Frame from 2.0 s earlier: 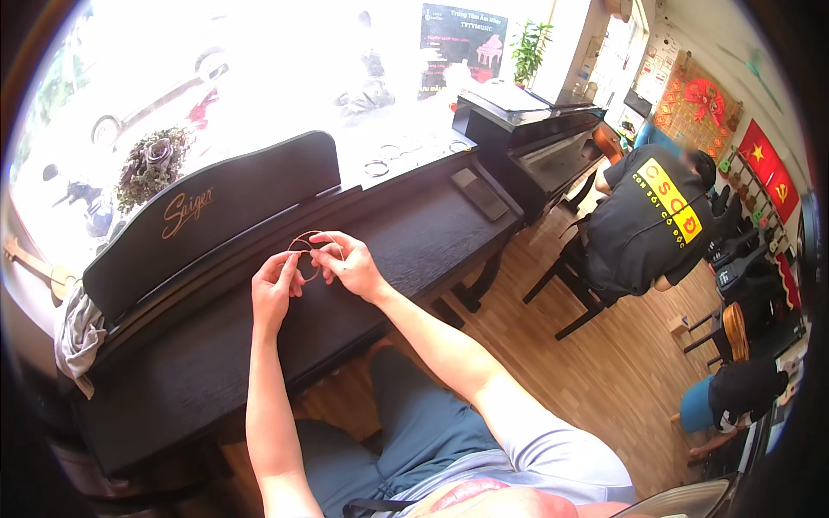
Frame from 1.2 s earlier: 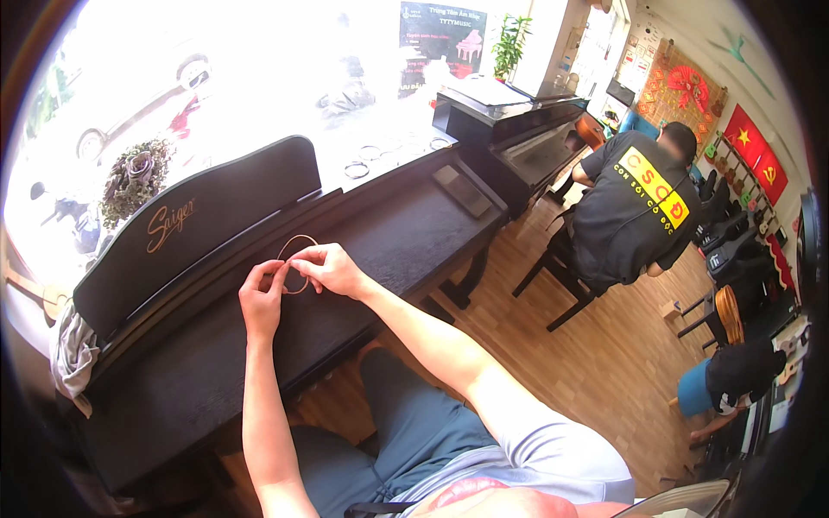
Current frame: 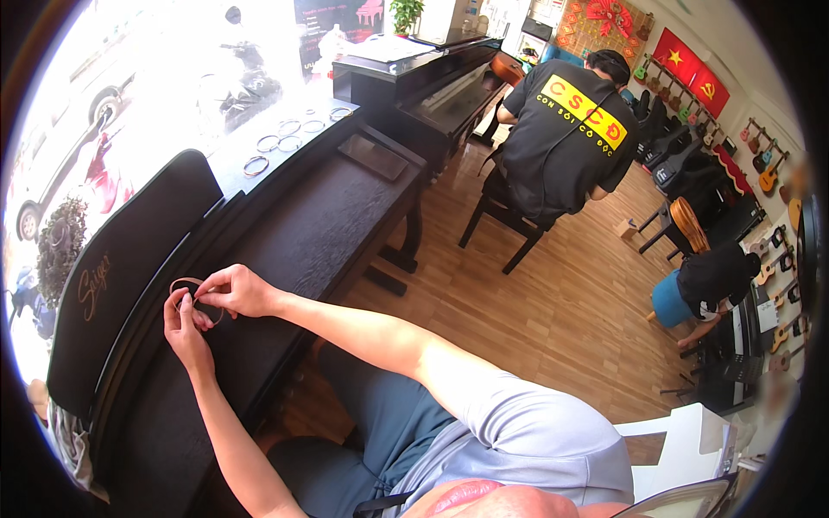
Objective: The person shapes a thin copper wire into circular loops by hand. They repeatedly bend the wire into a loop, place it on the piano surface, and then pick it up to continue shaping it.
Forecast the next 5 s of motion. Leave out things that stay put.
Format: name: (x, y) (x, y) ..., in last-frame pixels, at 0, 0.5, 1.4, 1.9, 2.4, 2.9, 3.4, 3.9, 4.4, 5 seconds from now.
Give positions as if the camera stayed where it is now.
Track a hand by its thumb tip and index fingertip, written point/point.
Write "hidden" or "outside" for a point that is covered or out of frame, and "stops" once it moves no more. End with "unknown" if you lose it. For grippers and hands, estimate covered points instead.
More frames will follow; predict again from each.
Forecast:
thin copper wire: (197, 298) (207, 282) (195, 294) (200, 307) (214, 309) (215, 302) (215, 306) (220, 322) (208, 302) (213, 294)
left hand: (186, 296)/(185, 287) (196, 292)/(192, 283) (195, 290)/(199, 285) (196, 293)/(202, 290) (195, 293)/(199, 288) (191, 299)/(198, 289) (168, 299)/(195, 293) (179, 297)/(192, 295) (191, 294)/(198, 291) (180, 291)/(190, 286)
right hand: (204, 299)/(201, 298) (208, 285)/(209, 287) (208, 290)/(210, 289) (206, 290)/(212, 291) (209, 281)/(212, 285) (213, 269)/(220, 278) (212, 272)/(219, 278) (206, 305)/(212, 298) (209, 284)/(218, 290) (211, 273)/(217, 281)

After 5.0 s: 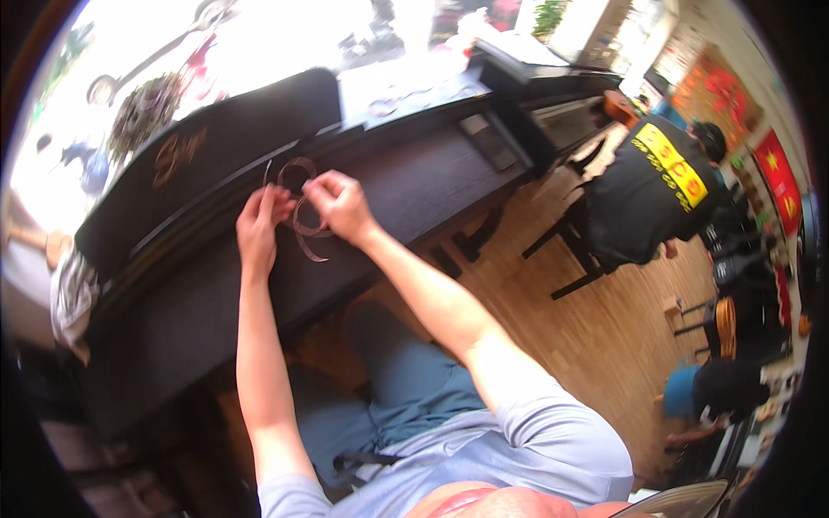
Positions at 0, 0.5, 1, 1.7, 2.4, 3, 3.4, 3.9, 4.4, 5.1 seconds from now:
thin copper wire: (302, 205) (301, 210) (302, 217) (319, 248) (318, 263) (365, 191) (367, 239) (365, 227) (409, 218) (347, 204)
left hand: (269, 190)/(280, 189) (282, 192)/(291, 195) (260, 191)/(277, 199) (269, 190)/(287, 196) (292, 201)/(297, 201) (221, 193)/(242, 222) (150, 183)/(176, 208) (119, 126)/(134, 162) (121, 79)/(129, 116) (77, 94)/(87, 132)
right hand: (309, 185)/(311, 195) (308, 190)/(311, 197) (326, 178)/(324, 168) (421, 221)/(417, 229) (323, 161)/(327, 164) (446, 152)/(468, 172) (474, 236)/(494, 255) (476, 234)/(492, 258) (504, 230)/(514, 254) (485, 219)/(502, 243)

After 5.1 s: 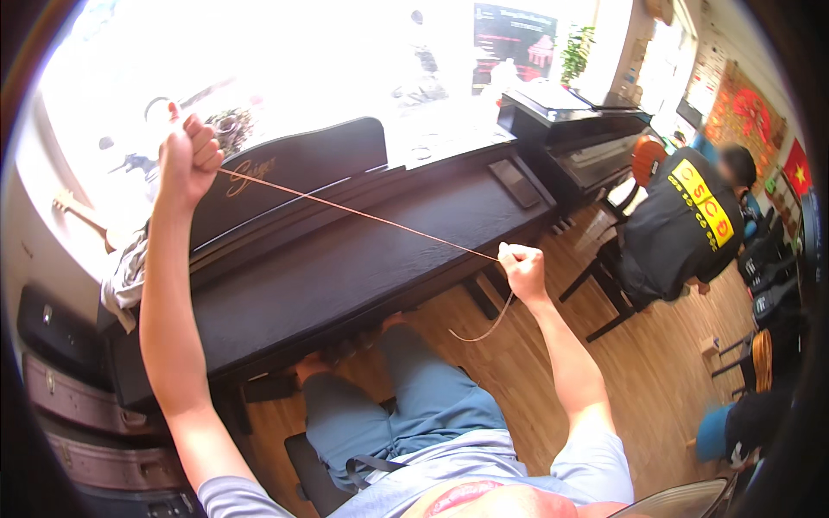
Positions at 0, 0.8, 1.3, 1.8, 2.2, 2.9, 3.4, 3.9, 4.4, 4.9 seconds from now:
thin copper wire: (382, 220) (424, 254) (427, 211) (459, 201) (448, 188) (426, 183) (428, 181) (426, 187) (422, 185) (417, 182)
left hand: (172, 108)/(183, 140) (243, 90)/(252, 120) (261, 56)/(271, 77) (382, 62)/(385, 71) (343, 69)/(347, 76) (319, 90)/(311, 96) (346, 126)/(335, 129) (316, 115)/(309, 117) (328, 134)/(324, 133) (331, 135)/(330, 132)
right hand: (502, 244)/(517, 266) (520, 261)/(528, 283) (522, 281)/(522, 302) (533, 304)/(527, 316) (507, 242)/(497, 255) (428, 211)/(421, 219) (419, 216)/(415, 225) (422, 219)/(418, 227) (444, 227)/(442, 228) (433, 214)/(435, 212)

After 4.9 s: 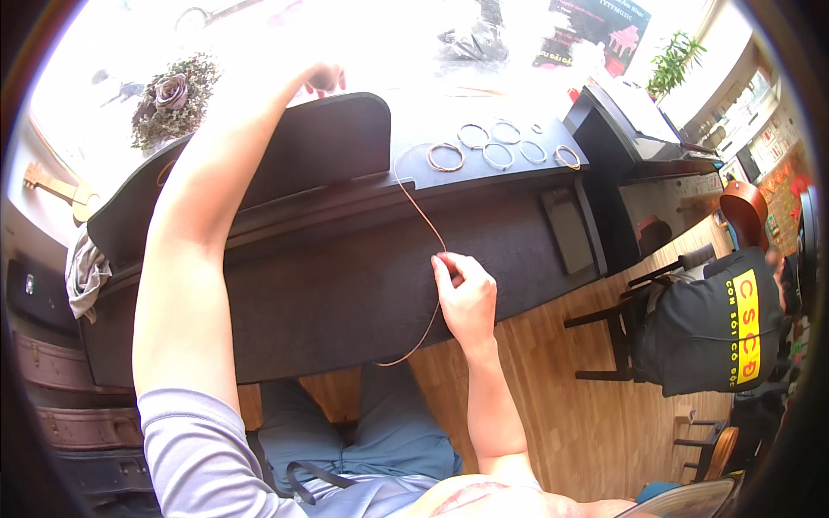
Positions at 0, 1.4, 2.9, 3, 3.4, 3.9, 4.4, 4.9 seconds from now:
thin copper wire: (425, 218) (454, 260) stops
coiled copper wire: (446, 157) (448, 158) (295, 265) (298, 263) (297, 267) (293, 267) stops
left hand: (333, 92)/(334, 86) (327, 280)/(340, 252) (267, 265)/(276, 250) (274, 271)/(282, 254) (285, 287)/(288, 266) (274, 268)/(270, 246) (275, 267)/(279, 257) (259, 270)/(279, 267)
right hand: (438, 262)/(443, 256) (441, 165)/(450, 161) (310, 259)/(310, 245) (311, 258)/(310, 243) (308, 262)/(306, 252) (307, 265)/(312, 254) (304, 268)/(309, 258) (304, 265)/(303, 257)

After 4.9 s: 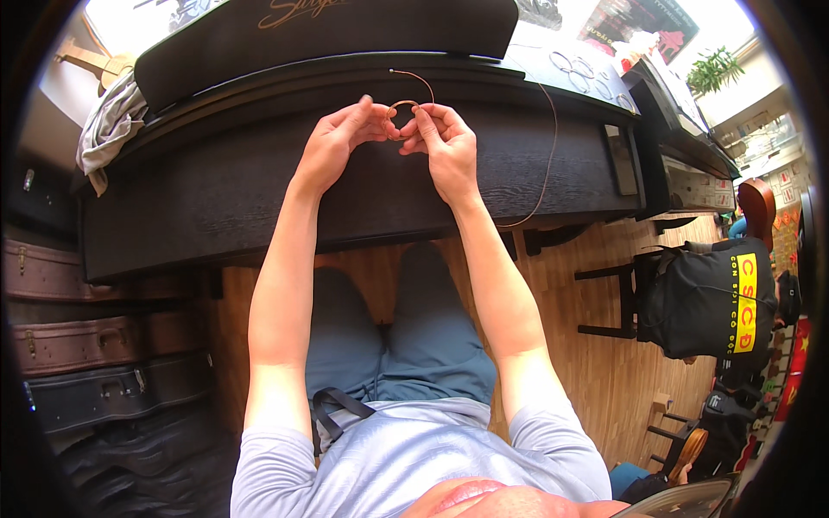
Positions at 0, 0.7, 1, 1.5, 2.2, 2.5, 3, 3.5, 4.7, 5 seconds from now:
coiled copper wire: (405, 118) (395, 117) (390, 122) (391, 115) (397, 129) (388, 113) (386, 138) (392, 139) (403, 127) (406, 129)
left hand: (372, 106)/(390, 111) (377, 109)/(384, 96) (377, 106)/(372, 91) (377, 107)/(376, 97) (387, 116)/(393, 111) (371, 103)/(374, 93) (375, 106)/(386, 104) (386, 116)/(392, 107) (381, 112)/(390, 109) (390, 120)/(390, 106)
right hand: (421, 112)/(414, 109) (430, 113)/(430, 102) (437, 111)/(425, 103) (397, 132)/(397, 121) (413, 121)/(408, 105) (431, 111)/(451, 89) (399, 129)/(406, 107) (404, 129)/(405, 111) (421, 115)/(418, 112) (424, 114)/(420, 112)

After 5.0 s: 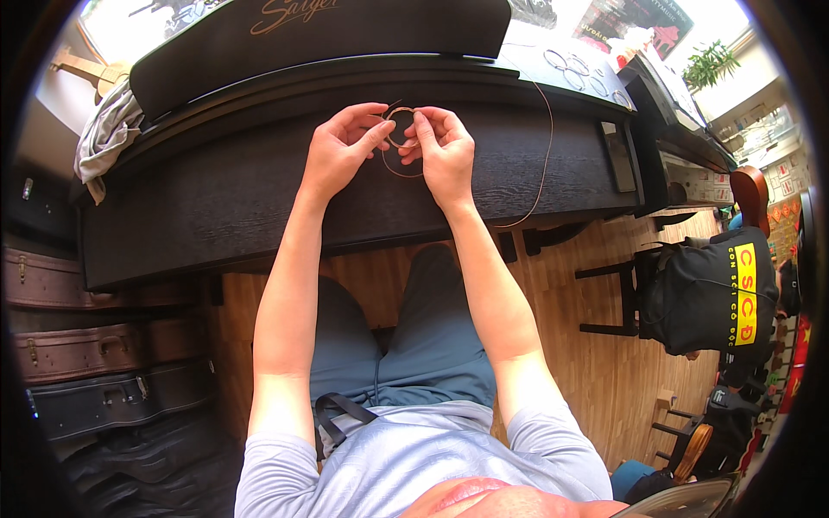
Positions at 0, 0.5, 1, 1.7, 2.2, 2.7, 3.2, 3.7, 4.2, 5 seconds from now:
coiled copper wire: (402, 131) (397, 119) (398, 131) (397, 134) (397, 145) (392, 119) (397, 120) (397, 117) (386, 106) (389, 108)
left hand: (385, 122)/(385, 108) (372, 113)/(371, 96) (369, 114)/(373, 99) (368, 115)/(373, 104) (383, 126)/(391, 116) (368, 112)/(373, 102) (378, 114)/(378, 107) (374, 112)/(374, 103) (364, 106)/(366, 102) unknown
right hand: (419, 116)/(415, 114) (412, 120)/(416, 103) (417, 116)/(414, 105) (412, 120)/(406, 113) (405, 123)/(401, 117) (408, 120)/(405, 121) (420, 114)/(413, 120) (421, 114)/(414, 118) (404, 126)/(405, 116) (399, 130)/(401, 121)

